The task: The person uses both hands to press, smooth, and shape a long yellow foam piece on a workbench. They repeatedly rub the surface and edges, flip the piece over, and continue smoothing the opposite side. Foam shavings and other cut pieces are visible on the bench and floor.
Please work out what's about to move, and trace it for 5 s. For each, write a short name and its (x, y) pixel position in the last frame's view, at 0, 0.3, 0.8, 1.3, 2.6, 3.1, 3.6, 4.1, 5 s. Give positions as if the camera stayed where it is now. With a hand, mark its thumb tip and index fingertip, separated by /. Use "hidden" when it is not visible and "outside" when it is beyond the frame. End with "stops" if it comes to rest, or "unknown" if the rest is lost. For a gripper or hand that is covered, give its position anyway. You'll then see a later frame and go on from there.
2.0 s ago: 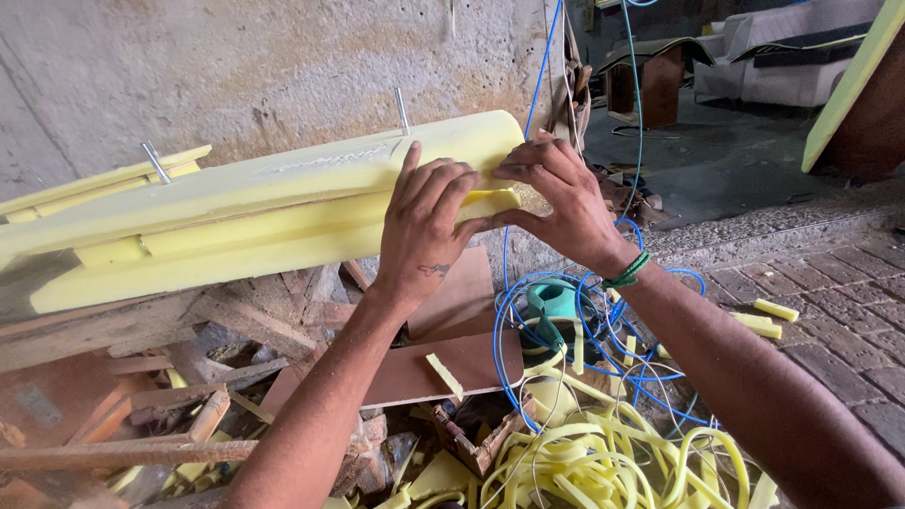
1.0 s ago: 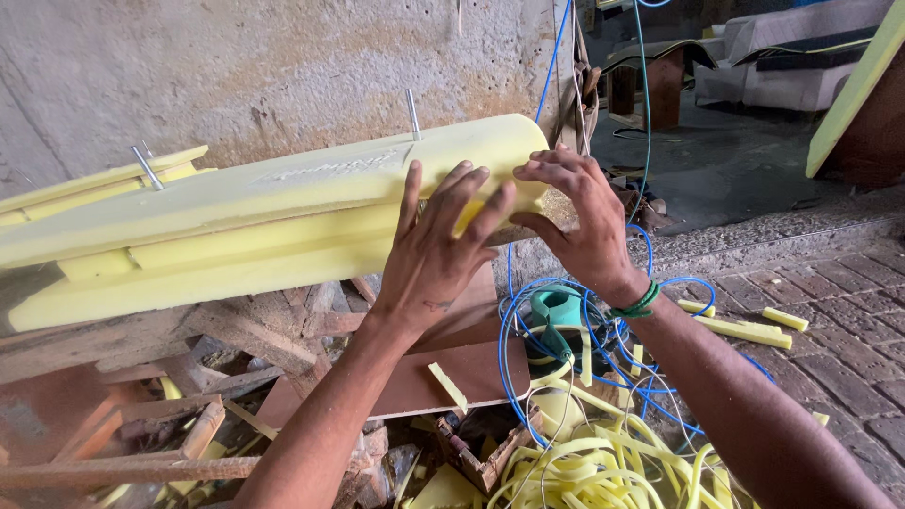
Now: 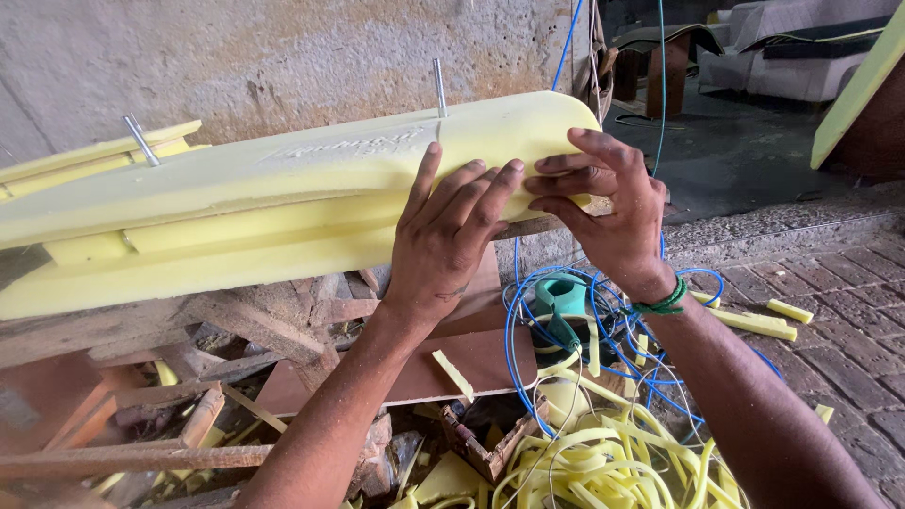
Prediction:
long yellow foam-covered panel with two bolts: (308, 198) (307, 198) (302, 199) (300, 200) (326, 190) (296, 147) (385, 193) (377, 202) (386, 194)
left hand: (499, 214)/(518, 165) (491, 211)/(522, 161) (489, 253)/(503, 155) (465, 204)/(487, 153) (322, 244)/(346, 155) (270, 197)/(227, 18) (330, 245)/(355, 162) (557, 210)/(578, 118) (557, 191)/(588, 140)
right hand: (535, 199)/(578, 130) (534, 212)/(588, 142) (521, 222)/(575, 139) (522, 203)/(571, 138) (532, 234)/(501, 138) (527, 156)/(488, 52) (640, 219)/(641, 87) (601, 212)/(659, 120) (628, 189)/(674, 114)

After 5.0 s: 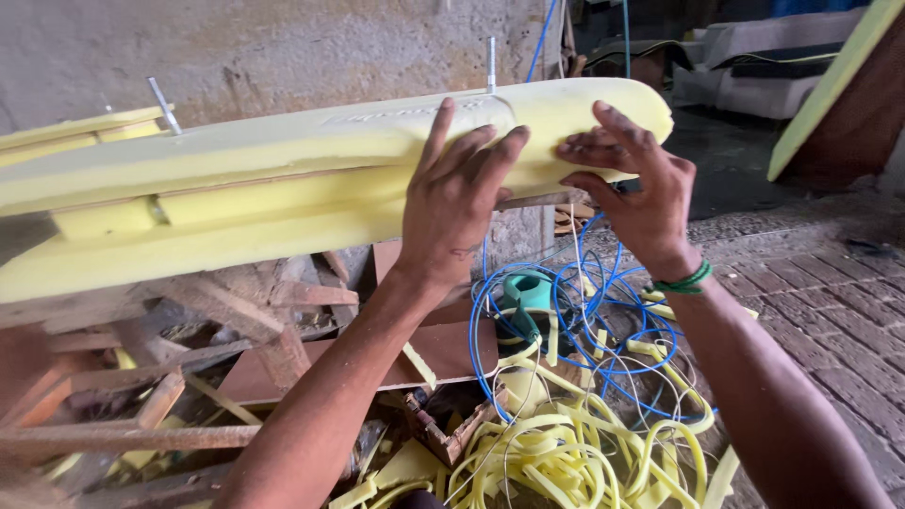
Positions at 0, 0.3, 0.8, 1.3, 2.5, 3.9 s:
left hand: (500, 177)/(523, 128) (485, 173)/(516, 132) (486, 175)/(517, 129) (487, 173)/(518, 130) (475, 179)/(500, 123) (435, 193)/(475, 134)
right hand: (566, 178)/(600, 109) (560, 172)/(602, 104) (550, 170)/(596, 99) (553, 183)/(597, 110) (520, 173)/(542, 148) (486, 176)/(521, 149)

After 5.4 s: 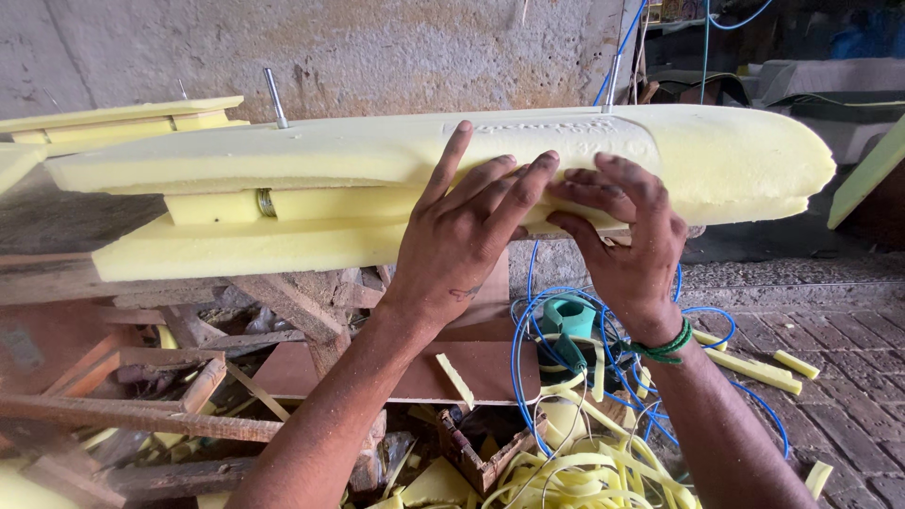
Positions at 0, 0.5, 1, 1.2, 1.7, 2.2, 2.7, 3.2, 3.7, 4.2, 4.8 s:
long yellow foam-covered panel with two bolts: (431, 184) (441, 177) (444, 175) (446, 174) (447, 173) stops
left hand: (511, 206)/(554, 155) (474, 230)/(515, 160) (474, 208)/(509, 159) (481, 212)/(514, 157) (450, 213)/(483, 160) (456, 212)/(482, 161) (458, 212)/(477, 150) (415, 205)/(437, 158) (416, 206)/(437, 153) (392, 207)/(413, 154) (402, 204)/(418, 147)
right hand: (557, 214)/(605, 168) (543, 222)/(583, 158) (525, 220)/(568, 151) (519, 204)/(537, 154) (503, 212)/(526, 150) (490, 204)/(510, 158) (490, 203)/(495, 159) (464, 209)/(506, 138) (451, 214)/(479, 132) (436, 224)/(466, 132) (429, 207)/(425, 142)

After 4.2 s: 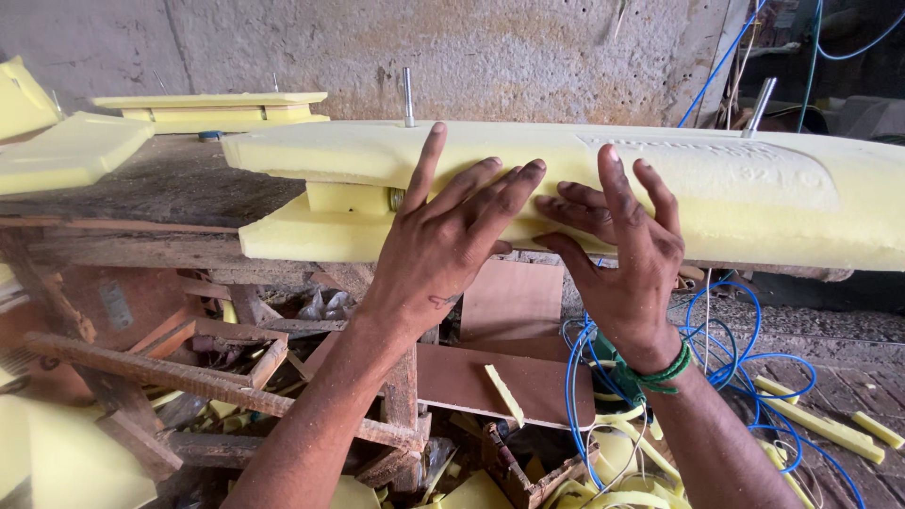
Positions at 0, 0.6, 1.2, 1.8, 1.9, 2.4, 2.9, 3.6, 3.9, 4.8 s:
left hand: (499, 214)/(543, 164) (509, 212)/(549, 157) (468, 212)/(504, 161) (461, 218)/(500, 160) (445, 244)/(475, 161) (432, 209)/(462, 158) (431, 240)/(449, 158) (417, 245)/(427, 162) (398, 235)/(397, 155) (390, 222)/(389, 153)
right hand: (544, 235)/(608, 146) (537, 218)/(558, 152) (528, 219)/(551, 149) (512, 211)/(517, 162) (499, 214)/(528, 149) (486, 214)/(503, 151) (475, 206)/(486, 170) (450, 213)/(465, 168) (429, 234)/(462, 162) (414, 210)/(397, 157)

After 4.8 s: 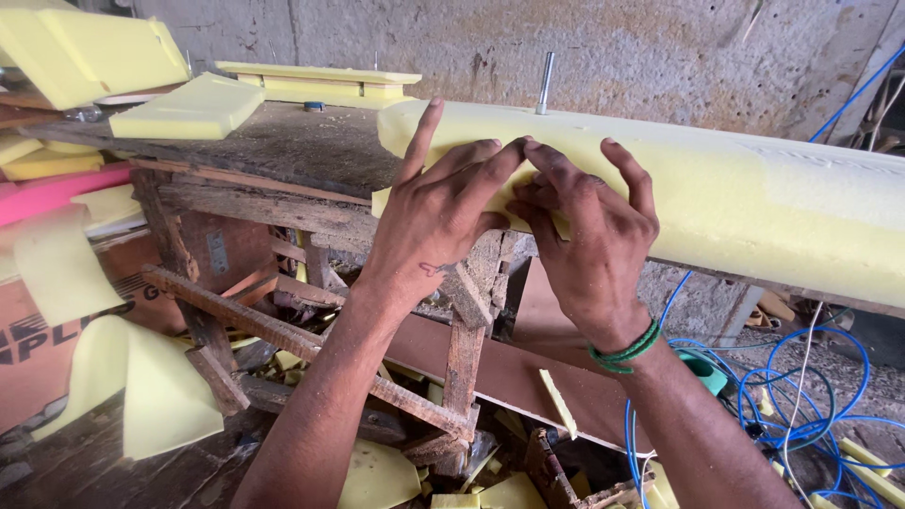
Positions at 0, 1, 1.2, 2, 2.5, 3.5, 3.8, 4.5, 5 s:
long yellow foam-covered panel with two bolts: (724, 202) (714, 199) (710, 198) (731, 204) (711, 202) (710, 200) (679, 189) (679, 193) (702, 197)
left hand: (497, 212)/(525, 140) (487, 236)/(490, 152) (482, 228)/(482, 143) (524, 205)/(526, 86) (496, 219)/(490, 116) (452, 256)/(469, 137) (446, 255)/(447, 128) (469, 265)/(496, 172) (479, 242)/(495, 178)
right hand: (531, 203)/(536, 145) (660, 253)/(692, 237) (802, 261)/(848, 242) outside (831, 288)/(883, 185) (739, 311)/(794, 200) (577, 253)/(614, 174) (532, 253)/(571, 193) (548, 229)/(584, 181)

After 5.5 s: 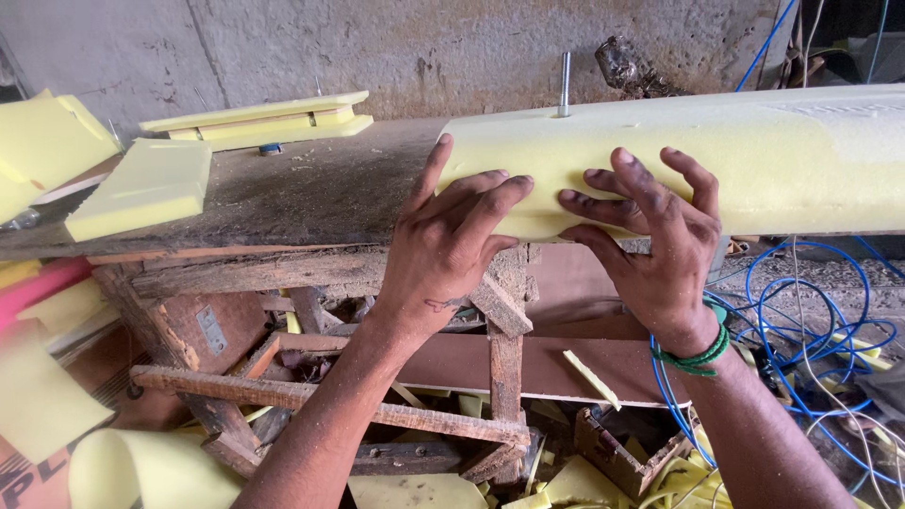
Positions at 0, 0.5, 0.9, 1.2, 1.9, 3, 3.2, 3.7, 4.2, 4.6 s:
long yellow foam-covered panel with two bolts: (747, 164) (756, 161) (760, 161) (760, 164) (755, 164) (731, 167) (727, 166) (708, 169) (729, 167) (754, 163)
left hand: (520, 247)/(530, 183) (525, 245)/(533, 182) (525, 243)/(533, 181) (526, 247)/(534, 182) (485, 254)/(493, 169) (485, 234)/(488, 131) (488, 235)/(490, 128) (495, 235)/(484, 125) (497, 234)/(487, 130) (486, 249)/(477, 143)
right hand: (568, 223)/(614, 151) (562, 232)/(613, 156) (556, 228)/(598, 159) (551, 217)/(576, 179) (533, 220)/(557, 171) (506, 209)/(530, 153) (494, 231)/(535, 159) (484, 221)/(522, 150) (502, 216)/(527, 162) (537, 219)/(562, 200)

